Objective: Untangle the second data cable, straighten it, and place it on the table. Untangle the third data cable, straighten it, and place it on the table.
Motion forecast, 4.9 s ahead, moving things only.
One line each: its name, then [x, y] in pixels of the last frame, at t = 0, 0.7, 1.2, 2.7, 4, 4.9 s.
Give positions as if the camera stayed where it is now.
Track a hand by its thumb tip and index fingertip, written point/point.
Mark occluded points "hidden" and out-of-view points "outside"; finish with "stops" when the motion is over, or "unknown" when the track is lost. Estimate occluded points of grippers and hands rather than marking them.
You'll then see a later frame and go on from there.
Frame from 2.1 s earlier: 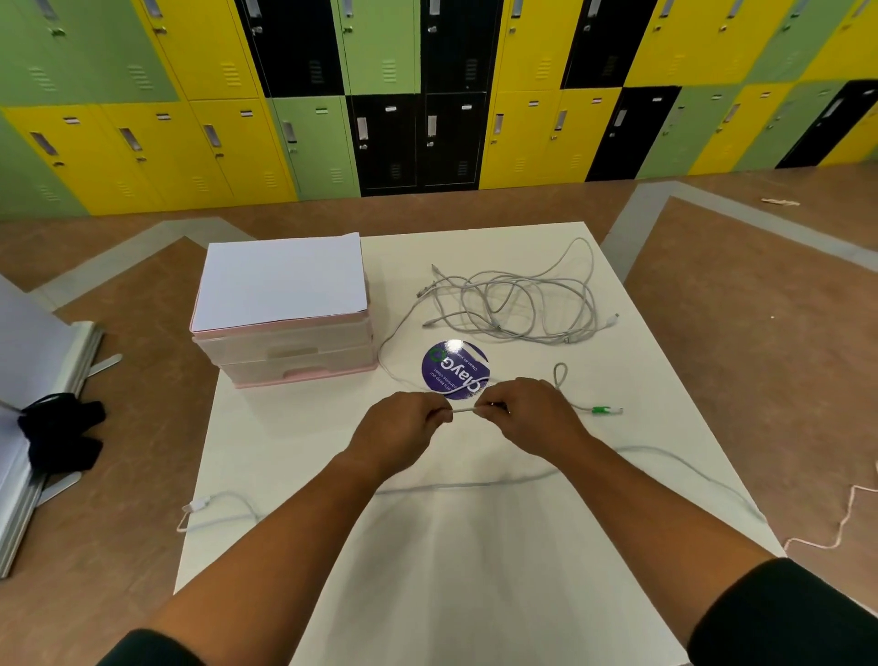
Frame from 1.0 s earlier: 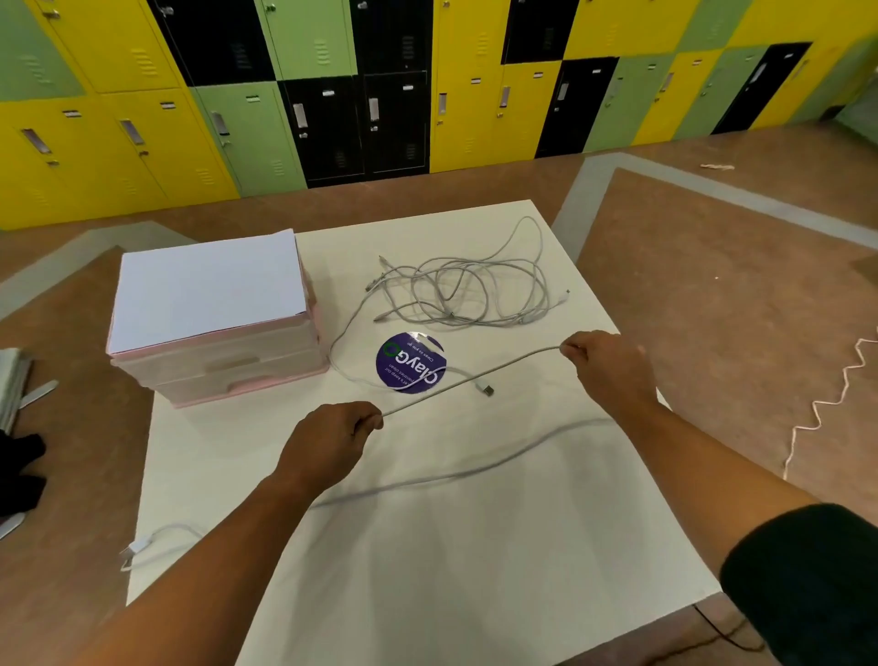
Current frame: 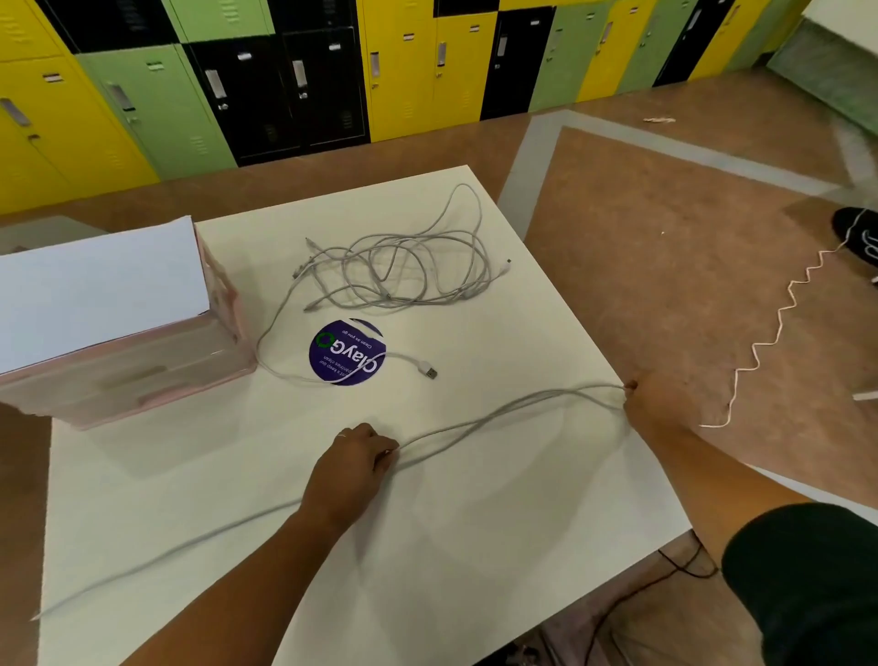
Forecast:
grey data cable with green tie: [432, 434] [423, 443] [376, 467] [361, 474] [370, 471] [370, 471]
thin white data cable: [294, 287] [294, 287] [294, 287] [294, 287] [337, 294] [341, 279]
left hand: [393, 446]/[399, 442] [392, 461]/[392, 456] [297, 507]/[304, 506] [205, 497]/[209, 493] [301, 332]/[313, 350] [252, 245]/[276, 238]
right hand: [635, 394]/[627, 398] [475, 435]/[465, 409] [471, 435]/[472, 440] [467, 432]/[466, 424] [349, 269]/[346, 300] [301, 285]/[295, 299]

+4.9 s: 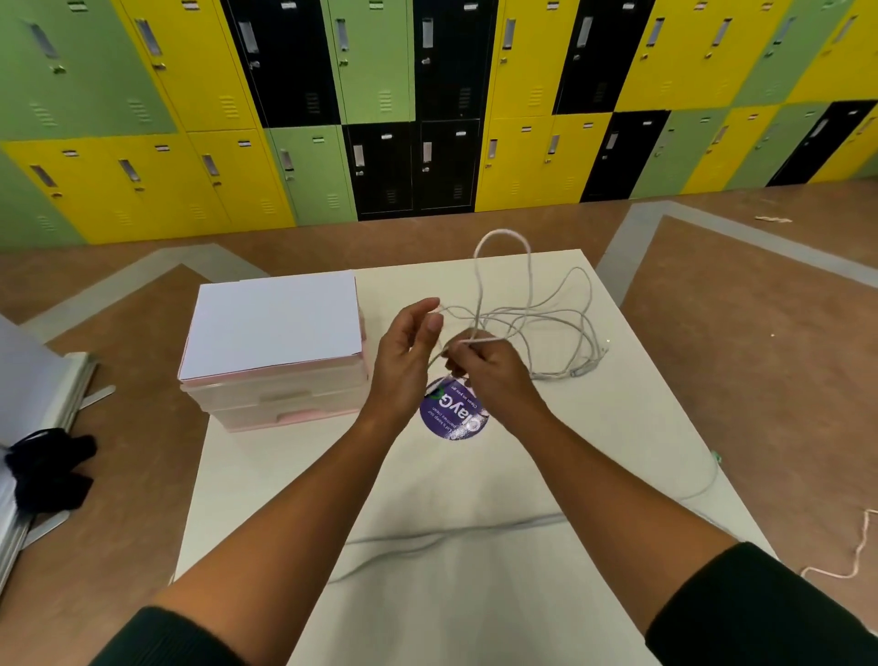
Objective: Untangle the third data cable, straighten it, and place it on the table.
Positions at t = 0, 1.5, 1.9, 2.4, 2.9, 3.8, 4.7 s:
thin white data cable: [466, 341] [491, 395] [472, 378] [472, 385] [442, 415] [414, 472] [394, 490]
left hand: [433, 311]/[442, 304] [464, 379]/[468, 392] [477, 375]/[480, 386] [415, 403]/[426, 418] [443, 416]/[450, 432] [396, 474]/[403, 494] [327, 505]/[335, 515]
right hand: [453, 346]/[444, 357] [539, 406]/[539, 414] [475, 374]/[467, 377] [525, 373]/[519, 377] [450, 417]/[444, 420] [419, 474]/[416, 487] [410, 493]/[410, 506]

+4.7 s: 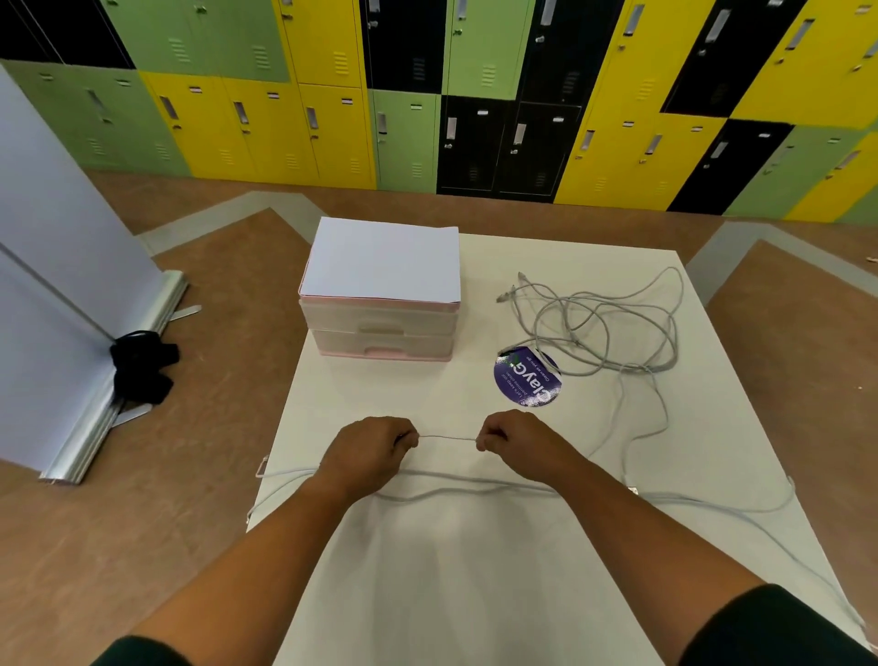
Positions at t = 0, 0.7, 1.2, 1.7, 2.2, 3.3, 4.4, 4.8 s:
thin white data cable: [460, 438] [452, 449] [431, 452] [448, 446] [458, 440] [495, 427] [591, 416] [642, 423]
left hand: [409, 431]/[412, 443] [321, 443]/[330, 442] [364, 448]/[379, 433] [375, 443]/[377, 453] [453, 441]/[457, 450] [476, 432]/[475, 448] [556, 429]/[546, 394] [616, 414]/[617, 425]
right hand: [485, 438]/[483, 450] [484, 451]/[484, 461] [439, 451]/[439, 459] [479, 444]/[478, 449] [457, 441]/[456, 448] [510, 420]/[507, 423] [625, 397]/[618, 400] [636, 418]/[627, 423]

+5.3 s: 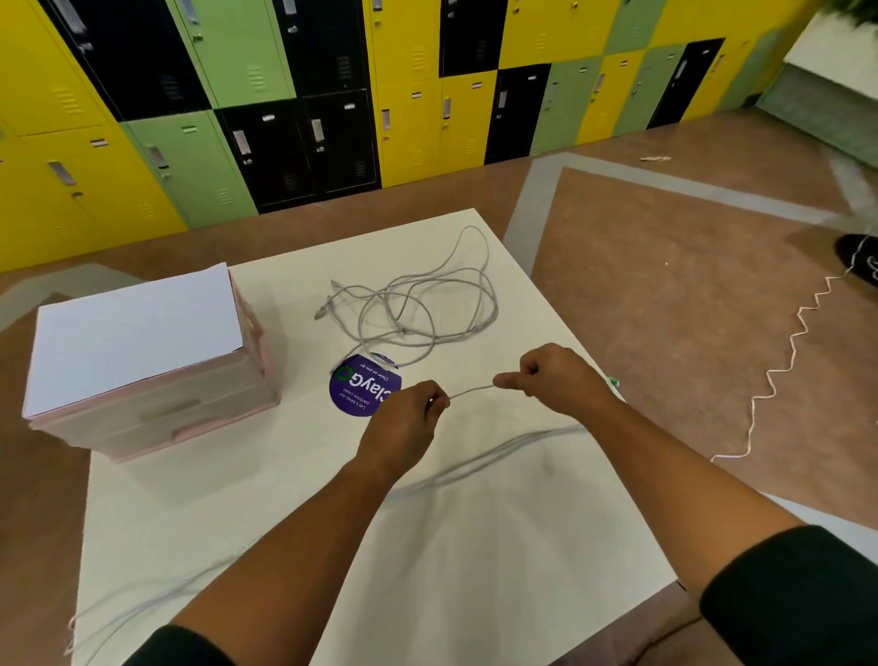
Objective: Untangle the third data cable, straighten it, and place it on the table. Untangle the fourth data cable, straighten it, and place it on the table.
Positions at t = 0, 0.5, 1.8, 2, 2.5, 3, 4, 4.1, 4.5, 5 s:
thin white data cable: [460, 394] [475, 423] [470, 461] [470, 460] [405, 485] stops
grey data cable: [416, 313] [416, 313] [416, 313] [416, 313] [416, 313] [416, 313] [417, 333] [419, 332] [403, 320] [425, 253]
left hand: [442, 395]/[442, 403] [462, 425]/[463, 436] [454, 457]/[465, 453] [452, 461]/[459, 458] [431, 439]/[431, 433] [392, 376]/[396, 359] [407, 334]/[400, 341] [410, 327]/[403, 334] [401, 333]/[385, 308] [367, 311]/[346, 261]
right hand: [495, 376]/[537, 391] [569, 382]/[566, 388] [625, 424]/[610, 424] [624, 425]/[611, 425] [565, 390]/[553, 384] [439, 391]/[425, 362] [432, 348]/[424, 328] [411, 353]/[408, 318] [392, 307]/[380, 302] [410, 241]/[395, 248]

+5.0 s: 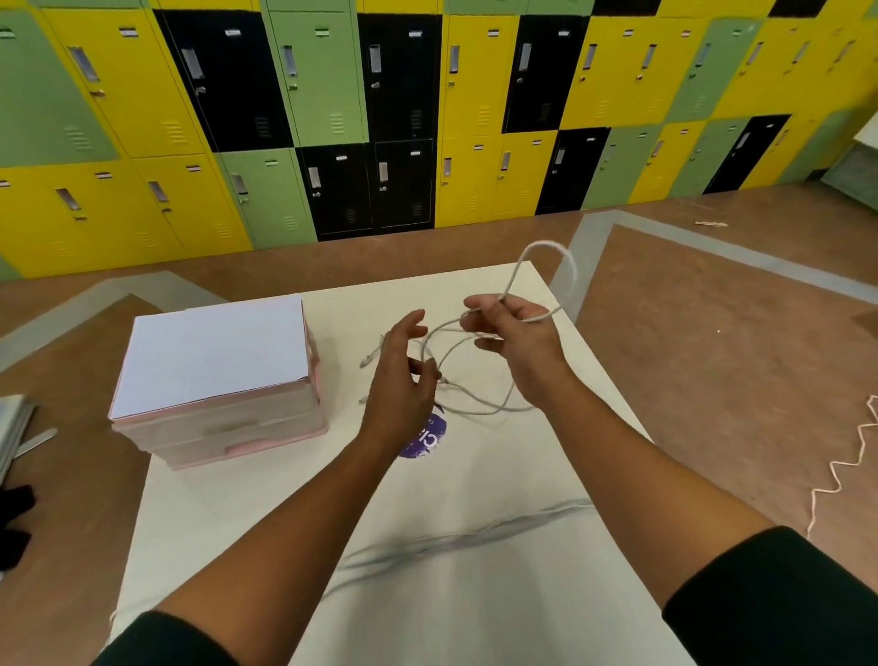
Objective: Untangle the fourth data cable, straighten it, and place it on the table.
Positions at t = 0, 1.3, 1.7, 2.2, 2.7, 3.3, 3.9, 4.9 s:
grey data cable: [491, 308] [545, 265] [550, 354] [507, 425] [478, 408] [500, 435] [519, 440] [528, 436]
left hand: [432, 359]/[420, 310] [438, 362]/[447, 377] [401, 383]/[416, 404] [431, 388]/[446, 403] [405, 425]/[415, 447] [390, 444]/[403, 469] [397, 456]/[404, 470] [389, 452]/[380, 483]
right hand: [484, 299]/[468, 303] [612, 233]/[587, 234] [584, 355]/[584, 357] [516, 424]/[525, 431] [453, 404]/[445, 413] [407, 438]/[411, 450] [410, 448]/[421, 447] [443, 445]/[441, 443]

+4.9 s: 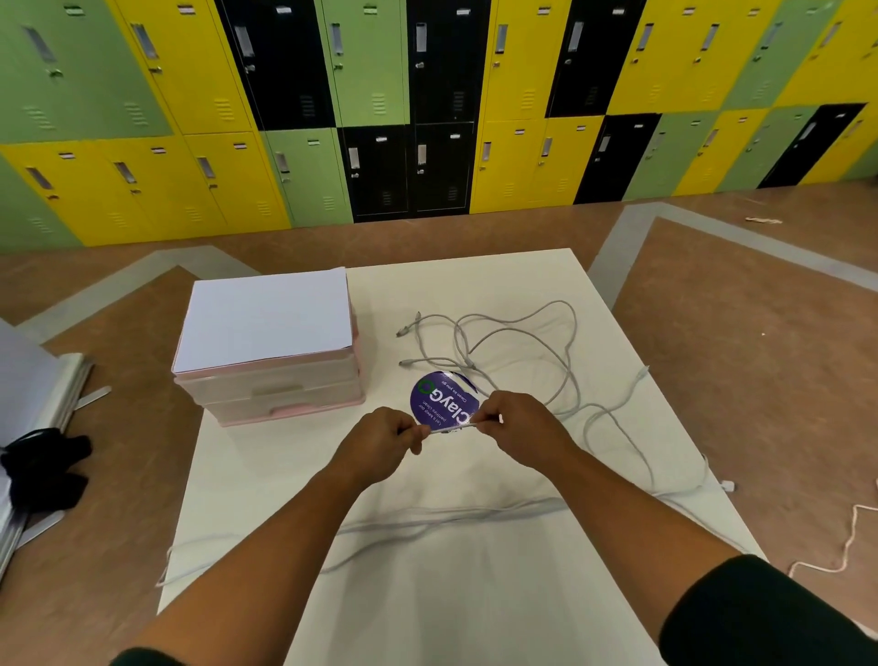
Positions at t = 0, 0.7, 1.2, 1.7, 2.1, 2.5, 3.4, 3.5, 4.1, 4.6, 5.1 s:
grey data cable: [565, 417] [566, 417] [551, 437] [473, 435] [460, 447] [464, 438] [466, 432] [469, 429] [480, 424] [488, 412] [489, 407]
left hand: [427, 423]/[416, 452] [411, 419]/[381, 454] [412, 452]/[418, 469] [430, 440]/[432, 458] [442, 452]/[446, 451] [447, 433]/[449, 447] [448, 436]/[444, 439] [463, 431]/[457, 440] [450, 432]/[451, 446] [459, 412]/[456, 432] [488, 421]/[488, 423]
right hand: [479, 421]/[476, 420] [489, 418]/[486, 420] [465, 442]/[464, 444] [480, 429]/[477, 433] [465, 440]/[464, 443] [473, 436]/[483, 445] [485, 425]/[484, 423] [478, 426]/[476, 423] [505, 421]/[506, 427] [527, 411]/[521, 414] [513, 396]/[511, 397]

